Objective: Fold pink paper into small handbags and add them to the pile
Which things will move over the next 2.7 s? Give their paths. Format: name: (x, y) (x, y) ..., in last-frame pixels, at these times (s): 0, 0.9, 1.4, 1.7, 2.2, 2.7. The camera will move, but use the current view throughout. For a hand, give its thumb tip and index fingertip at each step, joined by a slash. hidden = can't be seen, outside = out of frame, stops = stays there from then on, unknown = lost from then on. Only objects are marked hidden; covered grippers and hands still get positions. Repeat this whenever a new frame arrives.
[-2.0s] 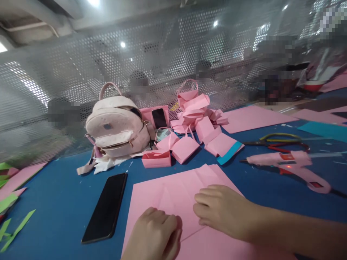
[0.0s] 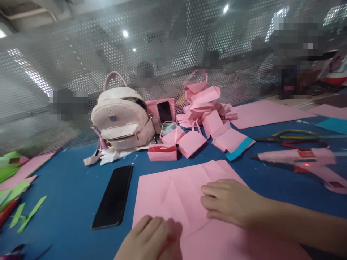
creased pink paper sheet: (190, 201) (194, 195) (197, 195) (196, 197) (197, 200) (194, 200)
left hand: (171, 235)/(177, 234) (190, 228)/(197, 221) unknown
right hand: (204, 212)/(212, 209) (218, 240)/(202, 216) (262, 210)/(237, 196) (277, 210)/(254, 196) (228, 214)/(231, 220) (214, 211)/(221, 218)

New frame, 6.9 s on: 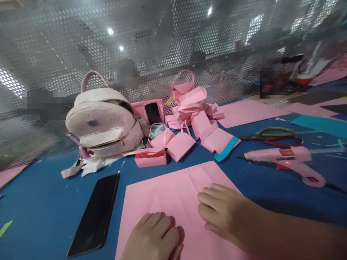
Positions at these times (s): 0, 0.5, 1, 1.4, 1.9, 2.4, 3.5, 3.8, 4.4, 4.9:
creased pink paper sheet: (183, 208) (185, 209) (187, 209) (177, 217) (179, 220) (177, 242) outside hidden hidden hidden
right hand: (205, 221)/(209, 224) (225, 205)/(226, 213) (250, 200)/(238, 204) (221, 218)/(224, 219) (205, 205)/(213, 214) (184, 252)/(184, 246) (335, 192)/(297, 183) outside outside outside/(284, 257)

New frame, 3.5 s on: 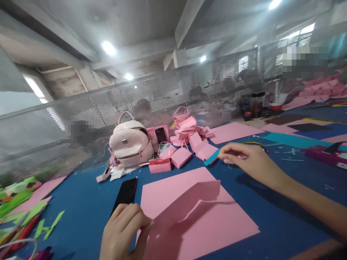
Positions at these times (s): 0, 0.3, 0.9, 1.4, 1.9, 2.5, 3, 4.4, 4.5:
creased pink paper sheet: (182, 207) (186, 217) (185, 195) (185, 203) (187, 199) (182, 196) (170, 194) (191, 198) (190, 197)
left hand: (147, 215)/(150, 229) (154, 217)/(152, 232) (181, 179)/(185, 188) (148, 216)/(156, 222) (176, 195)/(177, 176) (174, 195)/(176, 210) (151, 199)/(151, 215) (177, 179)/(174, 180) (177, 180)/(174, 184)
right hand: (219, 154)/(219, 157) (211, 196)/(205, 193) (191, 174)/(195, 180) (202, 169)/(206, 176) (203, 171)/(206, 175) (188, 180)/(186, 187) (198, 157)/(200, 162) (173, 176)/(179, 180) (172, 179)/(180, 182)

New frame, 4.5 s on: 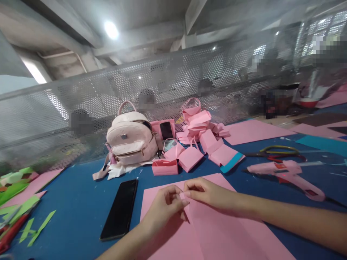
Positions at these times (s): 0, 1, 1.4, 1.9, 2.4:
creased pink paper sheet: (210, 227) (200, 221) (206, 220) (189, 219) (201, 219)
left hand: (191, 198)/(185, 201) (183, 200)/(179, 208) (197, 229)/(195, 216) (180, 202)/(170, 206) (170, 214)/(174, 213)
right hand: (183, 195)/(194, 200) (183, 203)/(189, 207) (184, 194)/(187, 197) (185, 190)/(190, 193) (206, 181)/(207, 185)

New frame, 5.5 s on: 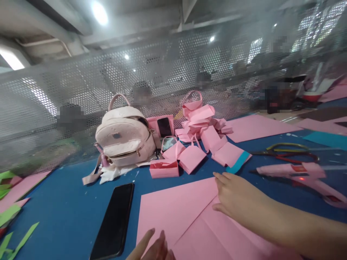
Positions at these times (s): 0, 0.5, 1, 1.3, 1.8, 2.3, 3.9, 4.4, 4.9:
creased pink paper sheet: (209, 237) (213, 249) (209, 240) (210, 243) (205, 253) (194, 253) (201, 256) outside outside
right hand: (212, 205)/(221, 201) (205, 196)/(201, 203) (222, 190)/(216, 196) (219, 197)/(216, 201) (196, 213)/(192, 220) (195, 217)/(201, 226) (206, 230)/(209, 220) (216, 248)/(211, 235) (184, 194)/(183, 193)

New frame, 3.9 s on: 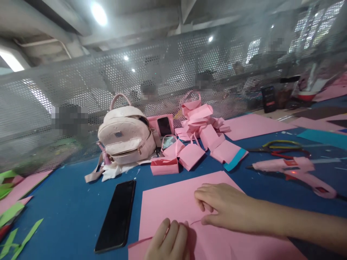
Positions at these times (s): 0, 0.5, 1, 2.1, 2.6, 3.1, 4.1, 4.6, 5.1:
creased pink paper sheet: (200, 243) outside (197, 252) (225, 225) (189, 196) (197, 211) (211, 235) (242, 236) outside
left hand: (183, 232)/(190, 227) (171, 220)/(172, 230) (189, 199)/(166, 215) (203, 221)/(190, 242) (149, 198)/(153, 203) (171, 187)/(178, 180) (153, 200)/(159, 199) (140, 198)/(146, 200) (226, 227)/(223, 215)
right hand: (204, 221)/(207, 211) (213, 236)/(209, 224) (184, 185)/(183, 185) (187, 148)/(192, 151) (199, 136)/(208, 144) (182, 186)/(182, 189) (237, 215)/(217, 199) (228, 196)/(257, 217) (229, 254)/(229, 235)

